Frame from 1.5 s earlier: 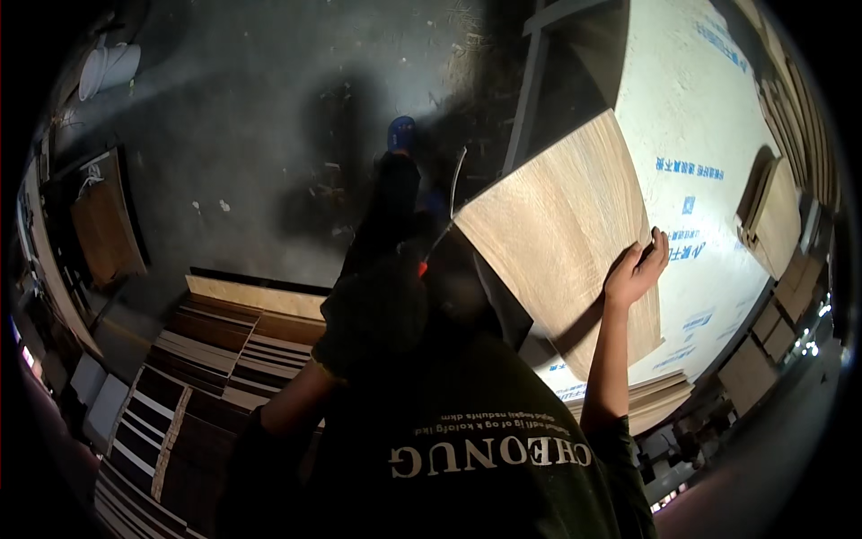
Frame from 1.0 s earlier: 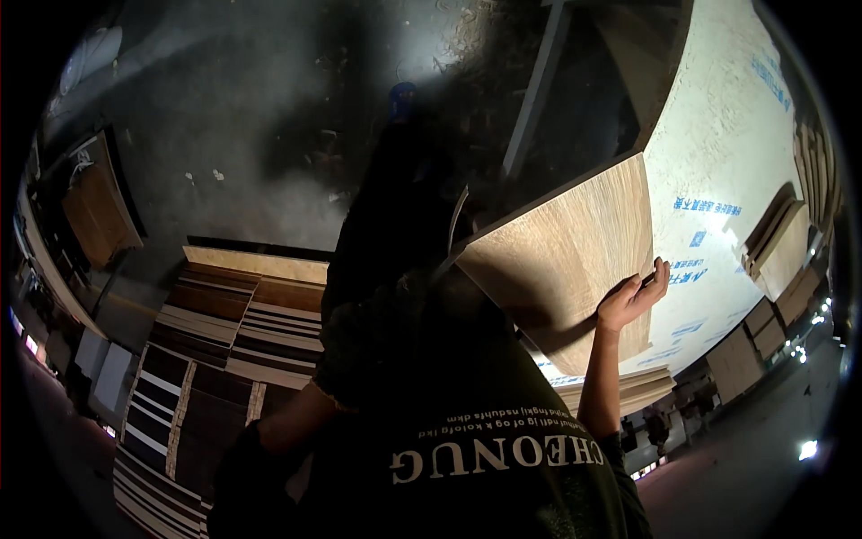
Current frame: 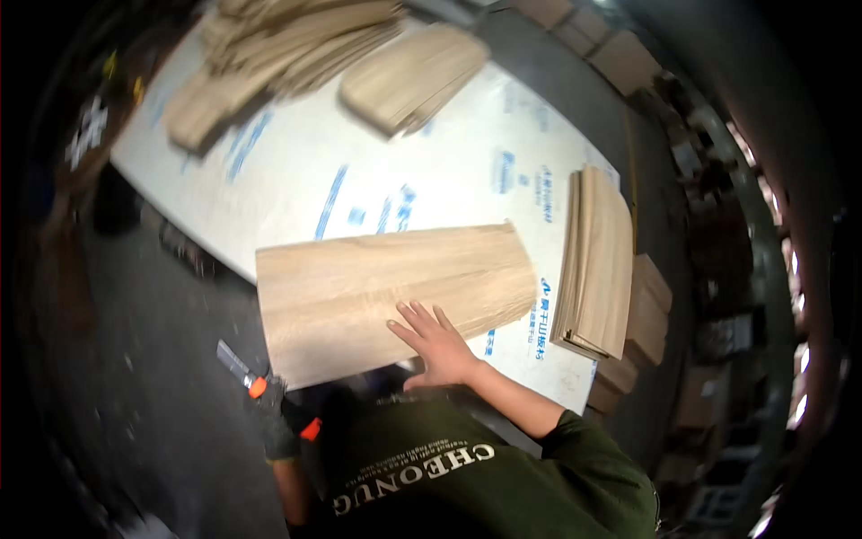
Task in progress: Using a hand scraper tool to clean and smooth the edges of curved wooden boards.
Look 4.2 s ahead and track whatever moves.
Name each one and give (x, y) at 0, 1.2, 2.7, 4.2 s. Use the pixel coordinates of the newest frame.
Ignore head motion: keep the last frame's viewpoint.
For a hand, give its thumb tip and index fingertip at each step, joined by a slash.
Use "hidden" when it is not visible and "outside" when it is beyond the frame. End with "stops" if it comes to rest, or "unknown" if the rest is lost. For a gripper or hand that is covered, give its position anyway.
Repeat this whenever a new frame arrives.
wooden board with one rounded corner: (411, 290) (442, 278) (450, 317) (453, 314)
scraper knife with orange and black handle: (257, 387) (350, 405) (383, 458) hidden
left hand: (283, 385)/(275, 374) (363, 396)/(343, 384) (386, 458)/(373, 446) (391, 455)/(380, 447)
right hand: (403, 378)/(391, 317) (496, 254)/(496, 254) (433, 266)/(435, 249) (428, 269)/(427, 234)

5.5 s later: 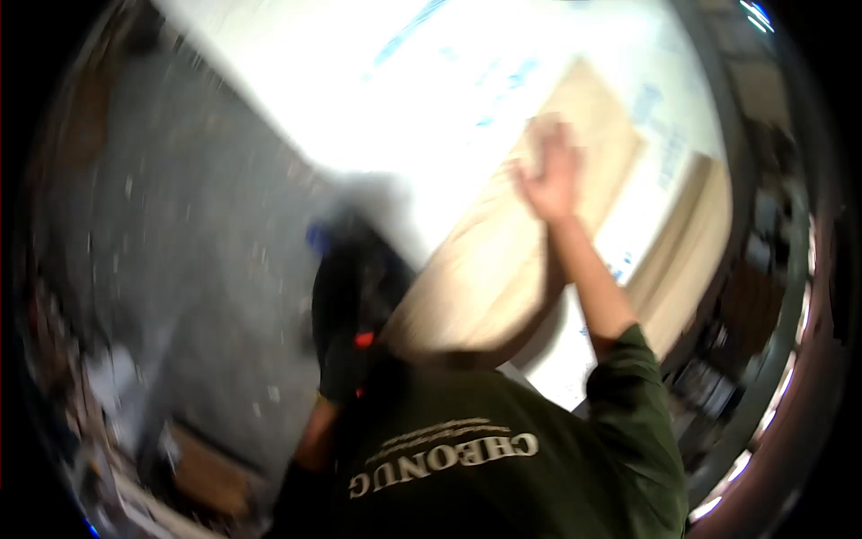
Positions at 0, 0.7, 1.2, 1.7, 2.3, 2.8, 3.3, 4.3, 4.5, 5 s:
wooden board with one rounded corner: (519, 222) (496, 219) (497, 201) (482, 222) (443, 240) (440, 241) (439, 240) (447, 236) (451, 231) (454, 214)
scraper knife with orange and black handle: (365, 340) (319, 416) (372, 384) (366, 441) (345, 380) (341, 389) (337, 390) (295, 339) (280, 314) (333, 370)
left hand: (377, 335)/(361, 312) (319, 408)/(328, 406) (378, 386)/(383, 372) (373, 453)/(375, 432) (350, 393)/(334, 380) (344, 399)/(326, 387) (339, 399)/(321, 387) (296, 350)/(281, 338) (284, 329)/(267, 314) (338, 382)/(317, 365)
right hand: (507, 164)/(530, 124) (461, 270)/(431, 226) (389, 305)/(376, 292) (381, 367)/(367, 356) (345, 312)/(316, 325) (339, 319)/(317, 322) (338, 322)/(318, 320) (341, 327)/(321, 325) (354, 329)/(333, 327) (407, 353)/(399, 336)

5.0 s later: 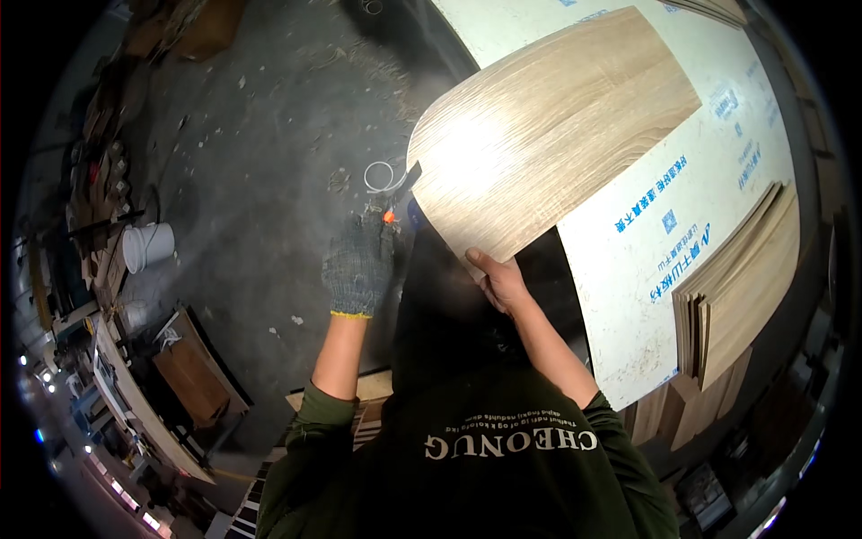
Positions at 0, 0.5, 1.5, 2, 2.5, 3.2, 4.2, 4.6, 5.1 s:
wooden board with one rounded corner: (559, 124) (561, 126) (551, 126) (533, 143) (529, 144) (545, 161) (520, 147) (521, 143) (520, 138)
scraper knife with orange and black handle: (389, 216) (399, 159) (410, 212) (426, 237) (433, 211) (459, 173) (429, 164) (422, 111) (416, 55)
left hand: (388, 228)/(376, 204) (394, 171)/(386, 149) (406, 223)/(397, 206) (423, 244)/(418, 217) (433, 221)/(424, 192) (456, 180)/(447, 157) (431, 173)/(416, 154) (424, 120)/(408, 105) (421, 57)/(407, 45)
right hand: (469, 250)/(467, 236) (469, 255)/(466, 244) (484, 266)/(481, 249) (513, 310)/(510, 295) (509, 317)/(508, 304) (551, 337)/(540, 333) (564, 132)/(607, 126) stops

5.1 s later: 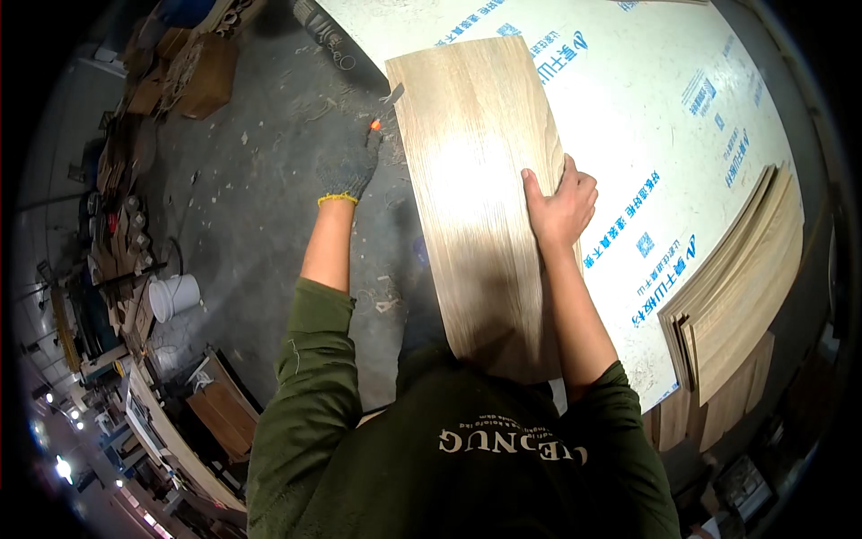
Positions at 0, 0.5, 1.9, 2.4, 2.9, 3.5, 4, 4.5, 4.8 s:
wooden board with one rounded corner: (485, 186) (485, 185) (512, 214) (513, 209) (509, 208) (508, 211) (509, 212) (542, 195) (538, 192)
scraper knife with orange and black handle: (376, 125) (368, 92) (399, 220) (389, 189) (369, 159) (390, 204) (471, 350) (439, 185) (459, 329)
left hand: (379, 128)/(368, 116) (371, 97)/(357, 88) (411, 217)/(406, 215) (380, 185)/(378, 174) (384, 141)/(387, 115) (405, 201)/(408, 174) (489, 347)/(499, 337) (457, 174)/(465, 148) (476, 338)/(483, 315)
right hand: (528, 177)/(570, 160) (530, 179)/(572, 163) (566, 211)/(593, 188) (570, 216)/(594, 193) (567, 214)/(593, 190) (567, 209)/(595, 187) (570, 212)/(596, 188) (584, 300)/(614, 273) (579, 295)/(612, 268)

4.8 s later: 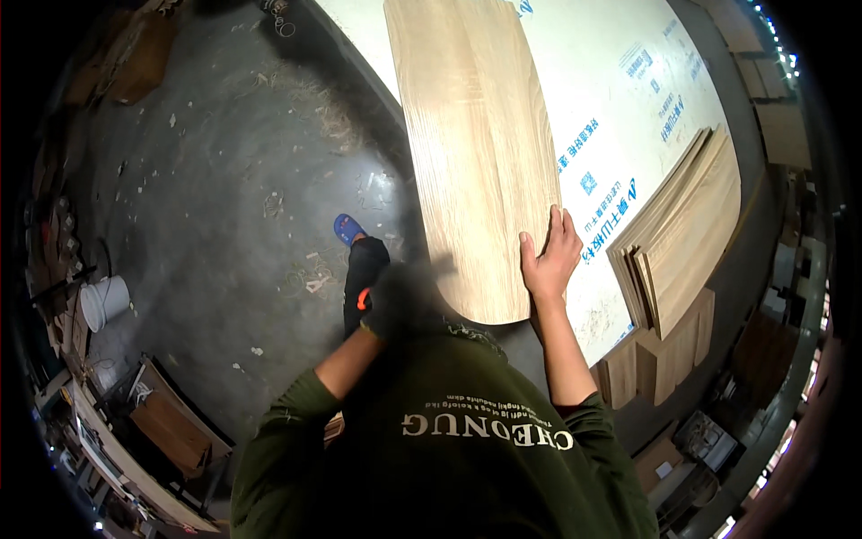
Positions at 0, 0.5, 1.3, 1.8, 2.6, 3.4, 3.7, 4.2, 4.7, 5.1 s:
wooden board with one rounded corner: (478, 139) (479, 139) (514, 150) (500, 133) (481, 107) (470, 98) (471, 92) (483, 94) (488, 75) (531, 14)
scraper knife with orange and black handle: (404, 280) (387, 236) (369, 175) hidden hidden hidden (394, 324) (328, 317) (325, 223) (306, 183)
left hand: (423, 288)/(428, 263) (416, 218)/(427, 193) (407, 170)/(428, 145) (362, 236)/(370, 208) (365, 235)/(378, 214) (356, 206)/(355, 177) (437, 306)/(445, 295) (336, 272)/(331, 254) (340, 159)/(328, 135) (284, 104)/(307, 50)
right hand: (524, 238)/(556, 209) (524, 236)/(556, 210) (496, 249)/(528, 212) (478, 218)/(499, 177) (447, 169)/(461, 128) (441, 158)/(453, 118) (432, 159)/(458, 115) (364, 96)/(398, 51) (400, 271)/(399, 189) (615, 98)/(612, 56)

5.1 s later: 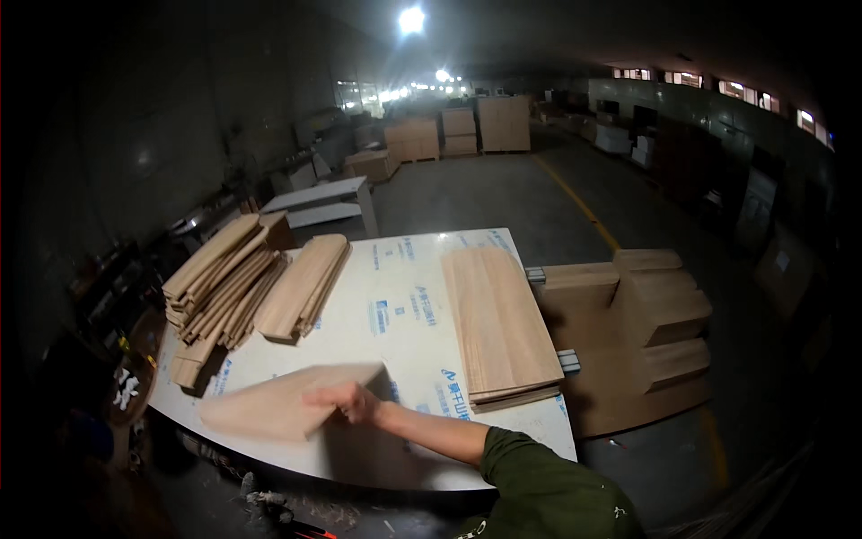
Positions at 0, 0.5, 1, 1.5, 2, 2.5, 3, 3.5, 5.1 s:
wooden board with one rounded corner: (296, 402) (350, 366) (369, 475) (349, 438) (361, 441) (363, 444) (364, 442) (364, 446) (360, 462)
scraper knife with orange and black handle: (290, 520) outside outside outside outside outside outside outside (352, 525)
left hand: (257, 495)/(252, 477) outside/(302, 538) outside outside outside outside outside outside (351, 527)/(335, 518)
right hand: (329, 405)/(308, 400) (430, 291)/(420, 286) (400, 414)/(396, 416) (427, 512)/(427, 505) (417, 531)/(415, 531) (376, 511)/(369, 529) (378, 513)/(375, 532) (379, 519)/(378, 532) outside

